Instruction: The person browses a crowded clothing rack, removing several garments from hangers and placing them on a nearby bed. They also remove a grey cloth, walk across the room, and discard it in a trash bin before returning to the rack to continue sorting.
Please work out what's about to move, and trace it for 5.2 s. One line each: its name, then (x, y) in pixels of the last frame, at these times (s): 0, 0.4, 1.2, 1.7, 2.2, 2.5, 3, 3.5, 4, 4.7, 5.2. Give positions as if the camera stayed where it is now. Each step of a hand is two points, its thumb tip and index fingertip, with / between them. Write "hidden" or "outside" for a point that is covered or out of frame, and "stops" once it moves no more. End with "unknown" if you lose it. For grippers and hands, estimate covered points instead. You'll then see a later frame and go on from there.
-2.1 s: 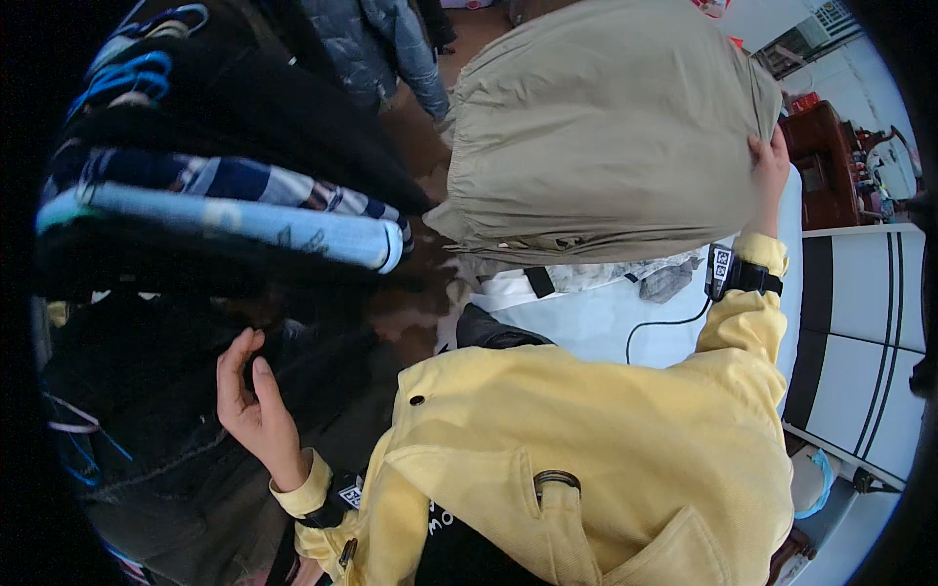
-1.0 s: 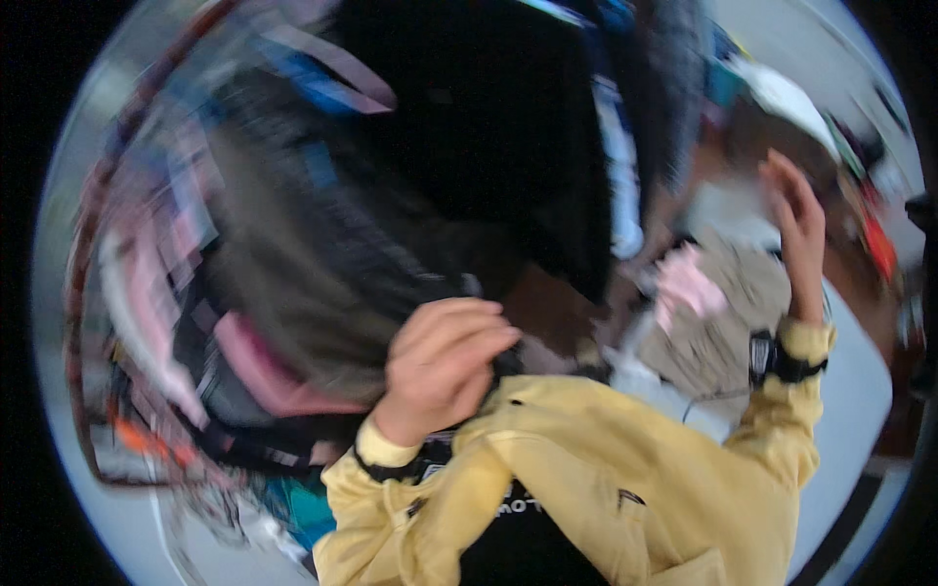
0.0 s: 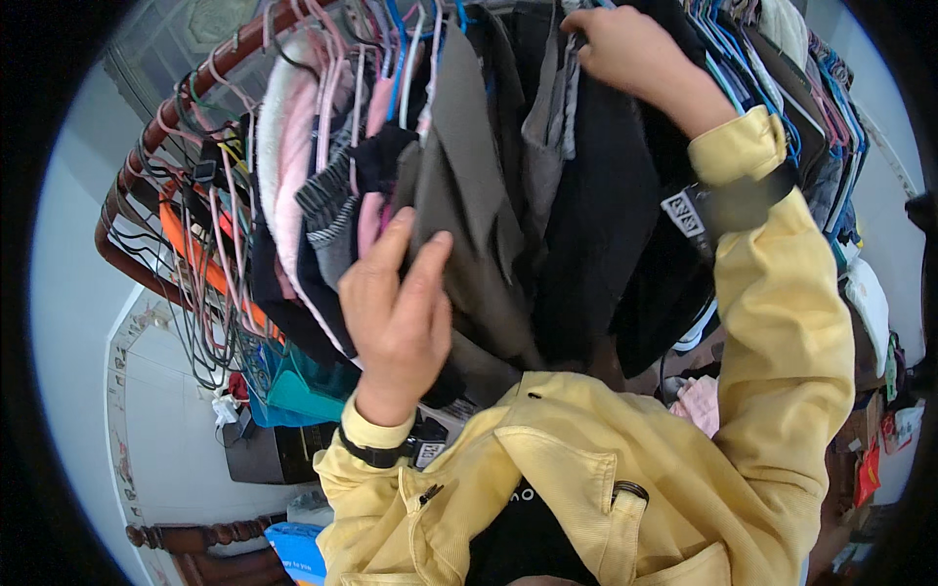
olive-brown coat on blue hanger: (466, 220) (449, 252) (471, 260) (477, 254) (481, 242) (485, 220) (467, 204) (478, 210) (568, 176) (612, 226) (634, 253)
grey bra: (547, 132) (607, 178) (584, 178) (592, 187) (587, 168) (588, 150) (554, 180) (600, 204) (609, 185) stops
black top: (601, 212) (671, 220) (664, 228) (647, 247) (628, 247) (658, 187) stops
white floral garment: hidden hidden hidden hidden hidden (439, 107) (439, 107) (439, 107) (508, 145) (491, 209) (491, 209)
left hand: (420, 275)/(437, 233) (384, 280)/(403, 239) (437, 295)/(455, 257) (448, 296)/(467, 268) (455, 308)/(471, 279) (451, 308)/(467, 285) (442, 309)/(459, 281) (446, 315)/(464, 286) (521, 347)/(567, 303) (406, 320)/(418, 282) (416, 327)/(428, 296)
right hand: (586, 47)/(567, 23) (655, 43)/(633, 26) (654, 59)/(646, 40) (672, 92)/(649, 61) (631, 159)/(629, 123) (584, 165)/(600, 140) (528, 233)/(533, 220) (596, 232)/(606, 217) (533, 199)/(552, 108) unknown

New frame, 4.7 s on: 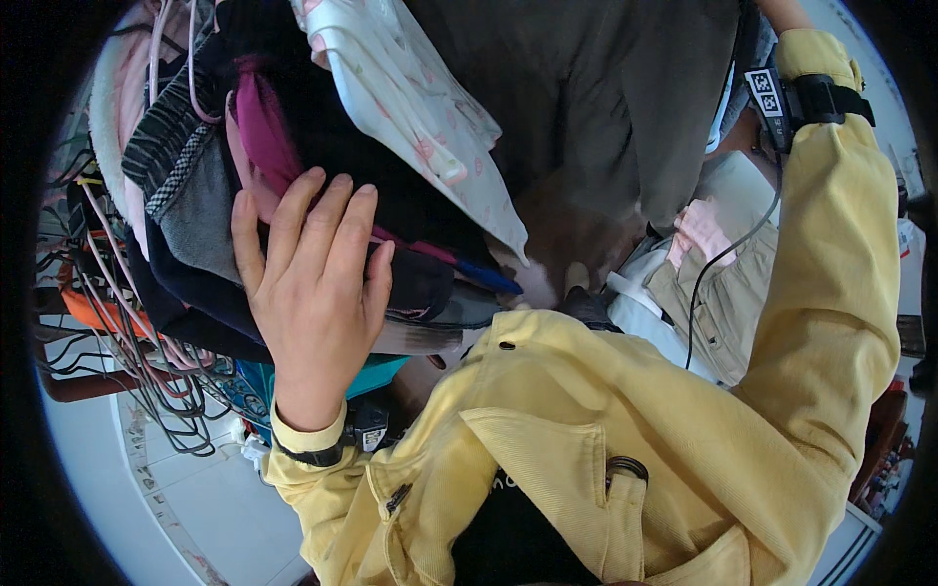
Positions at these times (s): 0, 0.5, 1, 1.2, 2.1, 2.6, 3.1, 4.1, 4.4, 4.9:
olive-brown coat on blue hanger: (566, 57) (593, 83) (546, 106) (501, 108) (381, 111) (354, 120) (383, 140) (405, 134) (398, 101) (374, 115)
left hand: (371, 243)/(365, 187) (387, 245)/(385, 200) (451, 268)/(463, 230) (535, 282)/(506, 174) (321, 247)/(308, 219) (344, 281)/(336, 263) (324, 344)/(312, 328) (281, 426)/(254, 400) (308, 390)/(289, 365) (361, 380)/(341, 350)

